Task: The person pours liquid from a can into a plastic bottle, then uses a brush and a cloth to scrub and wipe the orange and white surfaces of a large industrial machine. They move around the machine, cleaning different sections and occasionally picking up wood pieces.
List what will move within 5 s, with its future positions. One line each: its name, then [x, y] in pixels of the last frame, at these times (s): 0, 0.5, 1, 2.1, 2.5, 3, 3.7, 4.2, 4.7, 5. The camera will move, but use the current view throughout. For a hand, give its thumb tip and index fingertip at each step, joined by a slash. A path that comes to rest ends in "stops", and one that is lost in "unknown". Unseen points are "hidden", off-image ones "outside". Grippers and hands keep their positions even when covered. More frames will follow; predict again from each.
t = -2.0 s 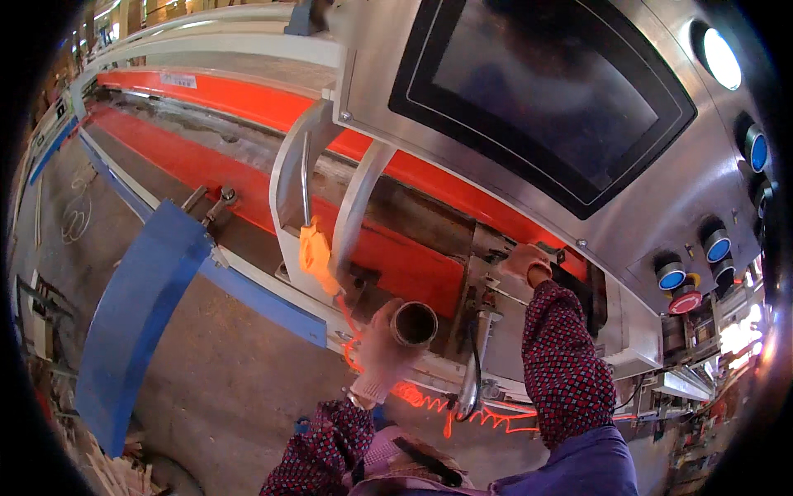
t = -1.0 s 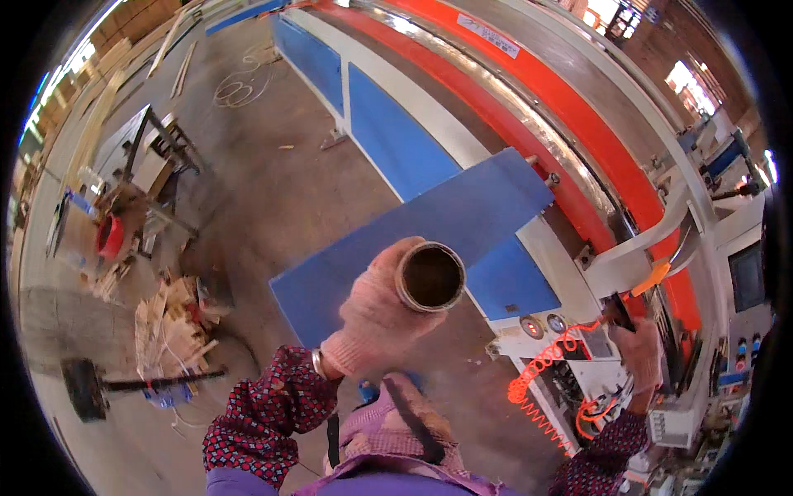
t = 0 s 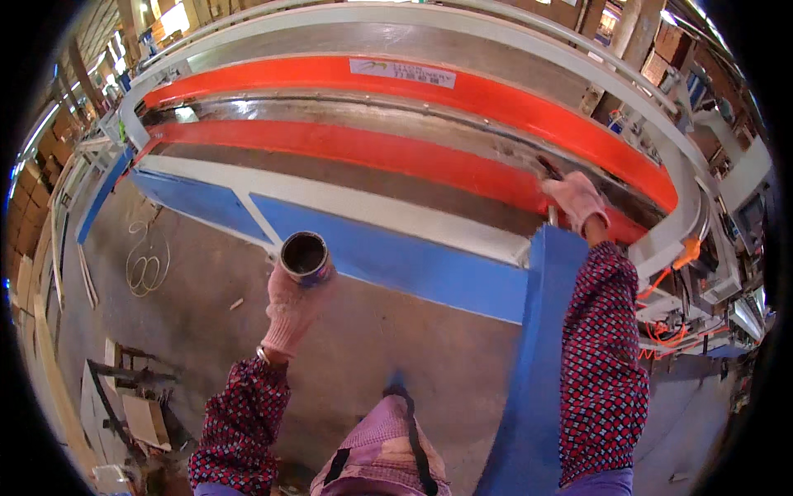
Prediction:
small open metal can: [305, 258] [311, 166] [295, 163] [453, 165] stops
dark paintbrush handle: [553, 172] [489, 161] hidden hidden [423, 139] [267, 118] [245, 101] [238, 100] [320, 122] [337, 118]
left hand: [329, 275]/[316, 256] [330, 195]/[313, 171] [315, 190]/[301, 168] [333, 241]/[336, 231] [302, 221]/[273, 201] [287, 210]/[277, 189] [217, 210]/[204, 207] [247, 247]/[232, 244] [256, 209]/[245, 200] [277, 178]/[280, 165]
right hand: [545, 186]/[561, 191] [488, 165]/[505, 167] [333, 128]/[342, 127] [539, 185]/[550, 183] [418, 139]/[436, 141] [272, 118]/[285, 115] [244, 103]/[257, 100] [240, 104]/[251, 101] [318, 126]/[332, 123] [330, 126]/[348, 131]

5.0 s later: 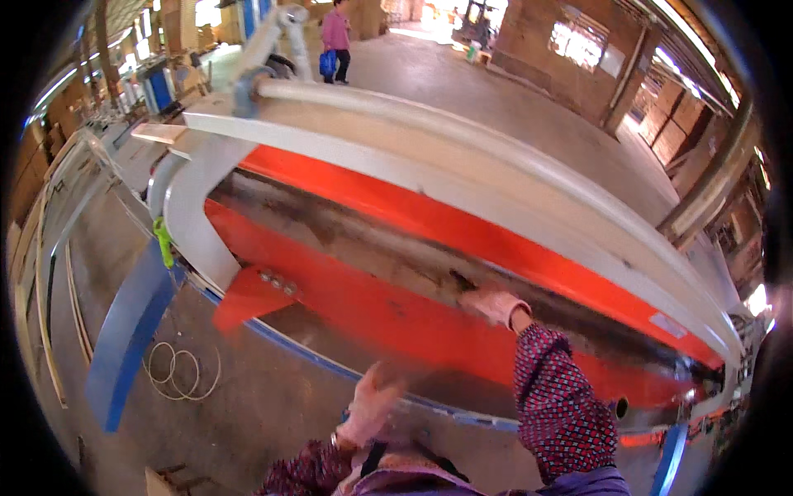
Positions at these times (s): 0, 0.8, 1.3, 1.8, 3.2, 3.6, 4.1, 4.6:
dark paintbrush handle: [466, 284] [474, 315] [467, 305] [473, 300] [455, 353] [458, 323] [452, 324] [447, 324]
paintbrush bristle head: hidden [462, 307] [457, 296] [458, 290] [417, 279] [450, 287] [451, 290] [444, 291]
left hand: [403, 389]/[401, 365] [459, 321]/[480, 327] [454, 309]/[472, 311] [454, 296]/[468, 295] [408, 289]/[401, 279] [444, 278]/[456, 291] [445, 296]/[460, 299] [441, 304]/[453, 296]
right hand: [463, 302]/[476, 303] [462, 336]/[463, 334] [453, 320]/[465, 324] [466, 305]/[471, 317] [453, 366]/[457, 368] [464, 339]/[458, 356] [460, 338]/[457, 348] [454, 341]/[452, 350]

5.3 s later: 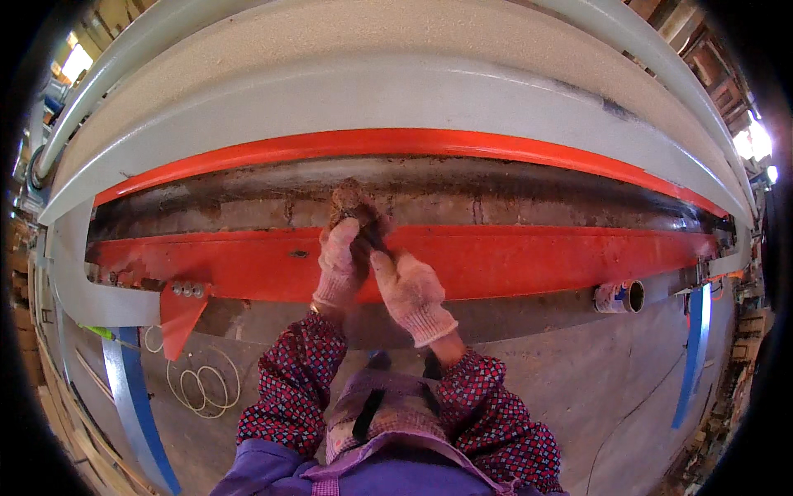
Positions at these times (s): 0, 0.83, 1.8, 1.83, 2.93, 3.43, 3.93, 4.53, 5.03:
dark paintbrush handle: [372, 237] [386, 239] [401, 236] [402, 236] hidden [434, 230] [358, 214] [483, 151] [355, 203]
paintbrush bristle head: [352, 202] [363, 200] [384, 204] [384, 203] [411, 209] [411, 202] [324, 199] [290, 217] [296, 211]
left hand: [345, 223]/[362, 201] [378, 223]/[359, 191] [394, 232]/[381, 196] [392, 231]/[380, 196] [406, 251]/[407, 227] [399, 254]/[397, 239] [353, 304]/[335, 284] [270, 358]/[259, 344] [277, 212]/[267, 212]
right hand: [374, 257]/[388, 267] [379, 239]/[375, 223] [391, 247]/[392, 235] [391, 246]/[392, 234] [392, 241]/[393, 214] [406, 226]/[411, 212] [357, 224]/[363, 232] [466, 166]/[466, 177] [360, 217]/[367, 200]

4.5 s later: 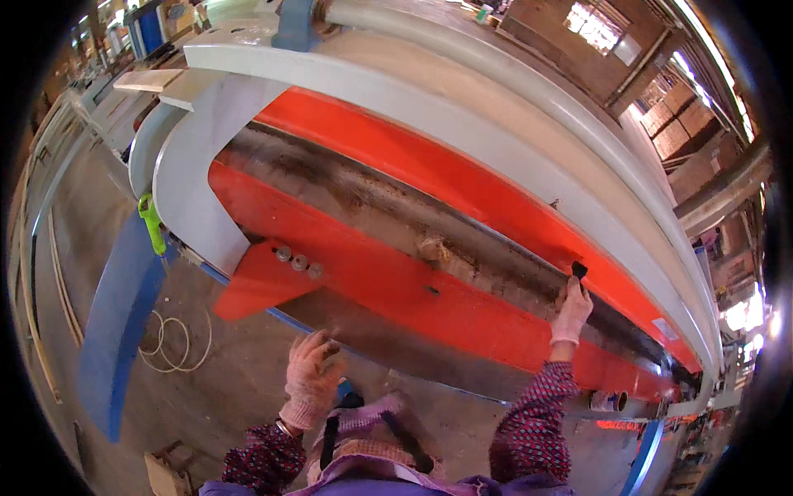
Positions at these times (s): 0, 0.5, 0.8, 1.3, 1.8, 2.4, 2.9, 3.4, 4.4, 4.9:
dark paintbrush handle: [579, 273] [471, 265] [447, 245] [448, 247] [457, 265] [443, 265] [455, 282] [449, 289] hidden hidden
paintbrush bristle head: [436, 252] [437, 248] [429, 248] [421, 241] [420, 253] [424, 259] [437, 268] [435, 280] [435, 273] [425, 274]
left hand: [340, 364]/[339, 346] [417, 239]/[398, 232] [430, 234]/[413, 230] [431, 251]/[421, 232] [424, 267]/[428, 235] [413, 274]/[432, 233] [413, 276]/[447, 259] [418, 294]/[439, 275] [429, 295]/[437, 278] [420, 293]/[429, 273]
right hand: [563, 278]/[559, 285] [473, 278]/[478, 267] [450, 262]/[451, 251] [456, 267]/[448, 259] [465, 284]/[459, 271] [453, 284]/[451, 264] [459, 297]/[461, 286] [459, 306]/[455, 288] [459, 298]/[452, 283] [448, 288]/[450, 283]

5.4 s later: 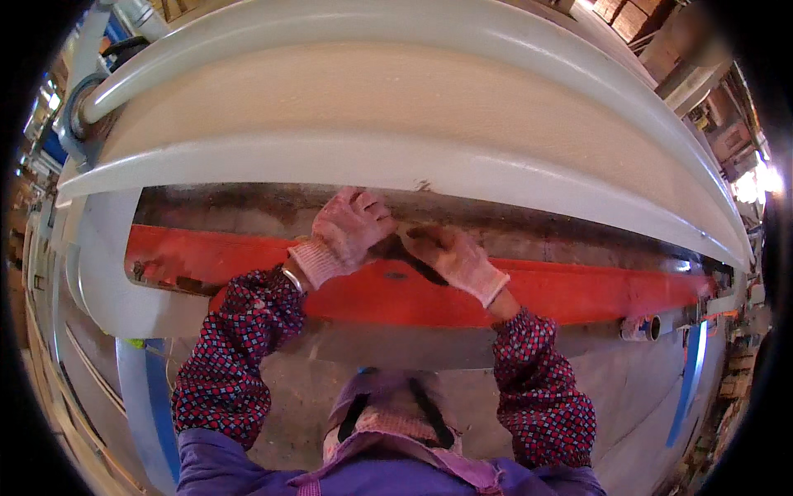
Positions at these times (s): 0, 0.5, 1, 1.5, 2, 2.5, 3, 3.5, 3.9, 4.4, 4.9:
dark paintbrush handle: [419, 264] [366, 243] [328, 239] [348, 245] [320, 276] [331, 283] [326, 181] [239, 174] [195, 173] [158, 174] [197, 170]
paintbrush bristle head: [384, 243] [370, 189] [346, 217] [270, 294] [278, 269] [285, 254] [295, 172] [209, 171] [171, 172] [140, 175] [172, 169]
left hand: [377, 255]/[386, 230] [343, 236]/[331, 186] [317, 338]/[279, 303] [321, 347]/[292, 311] [329, 312]/[314, 292] [307, 308]/[316, 293] [318, 362]/[311, 340] [281, 400]/[268, 379] [228, 378]/[222, 362] [225, 371]/[220, 356] [246, 379]/[238, 361]
right hand: [409, 253]/[405, 243] [369, 213]/[364, 200] [340, 230]/[339, 204] [342, 244]/[345, 229] [326, 282]/[325, 264] [339, 282]/[332, 284] [335, 188]/[330, 197] [215, 179]/[219, 181] [160, 178]/[163, 184] [160, 183]/[162, 168] [195, 184]/[198, 166]

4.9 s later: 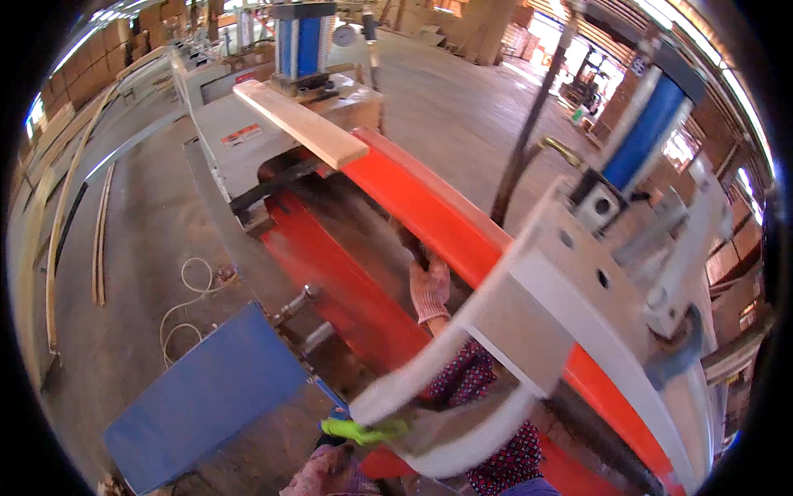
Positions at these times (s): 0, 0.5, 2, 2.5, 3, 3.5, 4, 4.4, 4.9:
dark paintbrush handle: [415, 249] [523, 369] outside hidden hidden hidden hidden hidden hidden
paintbrush bristle head: [399, 228] [524, 355] outside hidden hidden hidden hidden hidden hidden
left hand: [348, 465]/[346, 445] outside/[409, 493] outside unknown
right hand: [406, 260]/[416, 244] [521, 380]/[530, 370] outside outside outside outside outside unknown

